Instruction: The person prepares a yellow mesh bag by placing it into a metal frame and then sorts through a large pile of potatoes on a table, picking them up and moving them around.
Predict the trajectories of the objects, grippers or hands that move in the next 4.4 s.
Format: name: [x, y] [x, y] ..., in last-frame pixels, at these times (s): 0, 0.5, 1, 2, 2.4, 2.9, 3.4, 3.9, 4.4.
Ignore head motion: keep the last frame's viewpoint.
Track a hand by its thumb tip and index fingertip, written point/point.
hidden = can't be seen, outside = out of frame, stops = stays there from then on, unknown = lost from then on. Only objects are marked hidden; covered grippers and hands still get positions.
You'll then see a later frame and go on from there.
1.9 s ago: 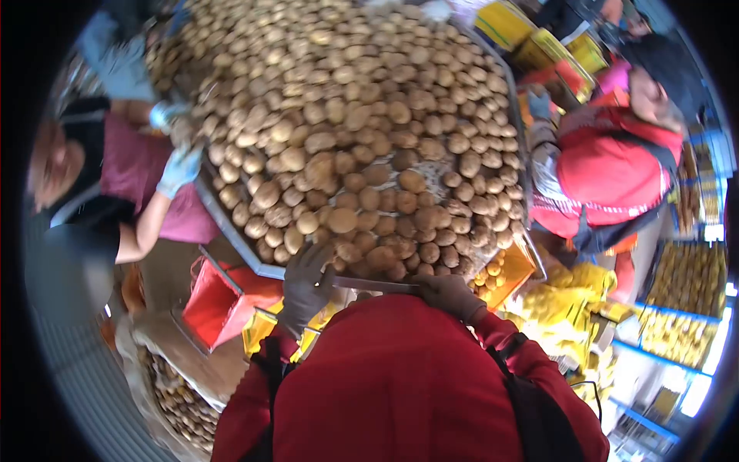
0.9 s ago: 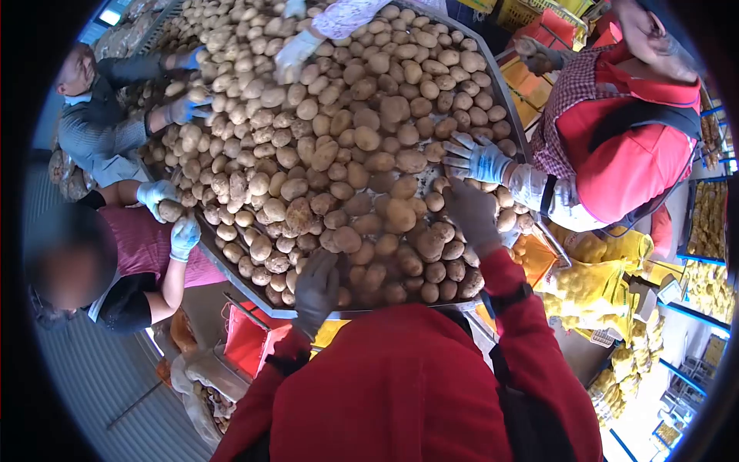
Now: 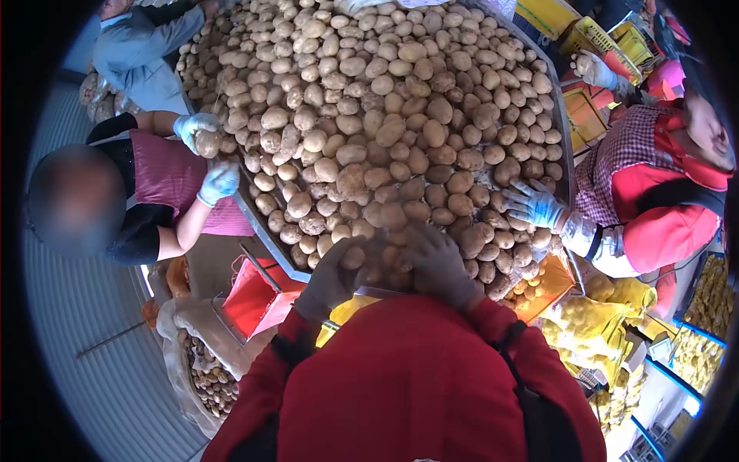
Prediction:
small round potato: [353, 258] [338, 277] [327, 268] [239, 298] hidden hidden hidden hidden hidden
left hand: [355, 252]/[365, 242] [326, 258]/[347, 253] [311, 254]/[337, 249] [245, 315]/[242, 307] [330, 316]/[328, 304] [437, 288]/[429, 264] [475, 272]/[467, 239] [437, 307]/[447, 276] [417, 290]/[432, 271]
right hand: [416, 254]/[410, 242] [428, 244]/[431, 237] [390, 210]/[383, 200] [384, 325]/[378, 315] [447, 362]/[443, 350] [495, 387]/[497, 377] [483, 357]/[478, 345] [448, 315]/[442, 296] [469, 334]/[478, 316]

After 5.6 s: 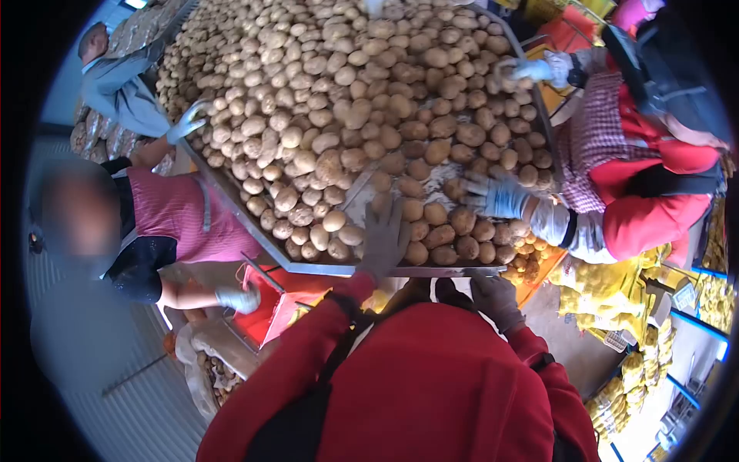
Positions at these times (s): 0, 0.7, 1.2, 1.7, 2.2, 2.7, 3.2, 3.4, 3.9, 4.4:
large oval potato: hidden hidden hidden hidden [402, 170] [368, 203] [376, 210] [374, 217] [374, 215] [368, 217]
left hand: [407, 229]/[403, 210] [352, 254]/[336, 235] [352, 252]/[343, 234] [354, 260]/[347, 237] [338, 224]/[335, 206] [365, 214]/[351, 187] [336, 211]/[338, 201] [351, 221]/[346, 203] [334, 217]/[331, 210] [348, 220]/[359, 207]
right hand: [473, 284]/[470, 274] [459, 269]/[451, 251] [388, 177]/[384, 152] [452, 149]/[464, 132] [416, 166]/[402, 144] [387, 223]/[365, 181] [398, 193]/[364, 187] [398, 193]/[366, 193] [381, 229]/[370, 189] [376, 237]/[367, 183]

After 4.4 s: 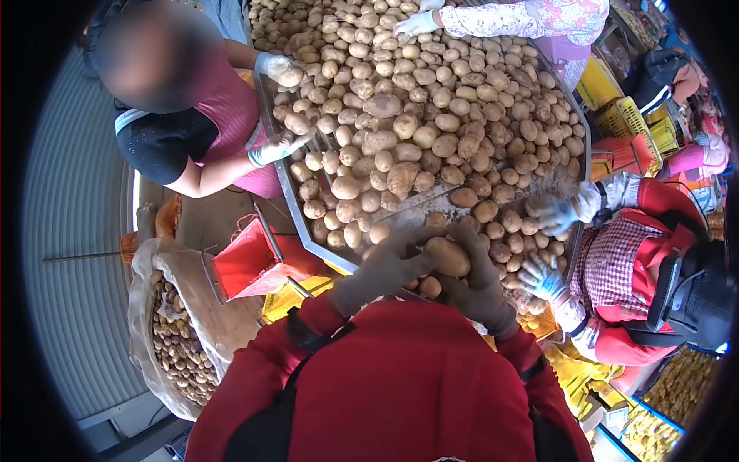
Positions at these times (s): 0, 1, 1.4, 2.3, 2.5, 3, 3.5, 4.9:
large oval potato: [447, 256] [394, 272] [337, 321] hidden hidden hidden hidden hidden
left hand: [434, 253]/[440, 243] [390, 280]/[391, 246] [325, 323]/[337, 306] [427, 272]/[433, 243] [438, 227]/[448, 203] [435, 211]/[434, 186] [412, 250]/[410, 220] [366, 222]/[373, 207]
right hand: [445, 276]/[458, 227] [423, 232]/[426, 221] [374, 255]/[370, 250] [453, 308]/[454, 292] [458, 304]/[458, 292] [459, 300]/[460, 287] [408, 146]/[414, 122] [423, 157]/[432, 144]

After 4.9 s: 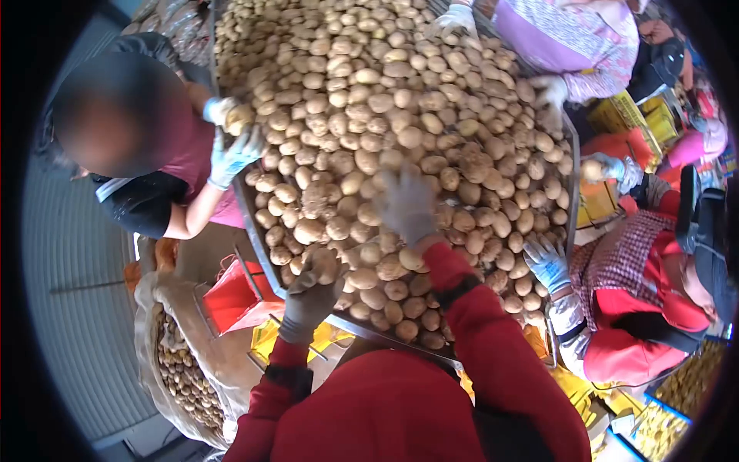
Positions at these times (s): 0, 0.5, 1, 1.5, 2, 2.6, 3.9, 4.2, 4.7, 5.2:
medium brown potato: [323, 266] [336, 290] [329, 310] hidden hidden hidden hidden hidden hidden hidden
large muddy potato: hidden hidden hidden hidden hidden hidden [384, 326] [375, 333] [367, 327] [287, 334]
left hand: [318, 272]/[327, 254] [320, 271]/[346, 275] [330, 305]/[351, 299] [272, 343]/[264, 342] [377, 321]/[379, 300] [347, 302]/[347, 297] [350, 313]/[352, 295] [353, 296]/[350, 290] [343, 307]/[346, 297] [267, 329]/[289, 314]
right hand: [382, 194]/[391, 178] [421, 311]/[415, 291] [386, 308]/[379, 292] [373, 337]/[370, 325] [431, 358]/[435, 347] [382, 283]/[394, 260] [372, 328]/[379, 308] [366, 336]/[368, 320] [370, 315]/[356, 309] [307, 313]/[306, 305]

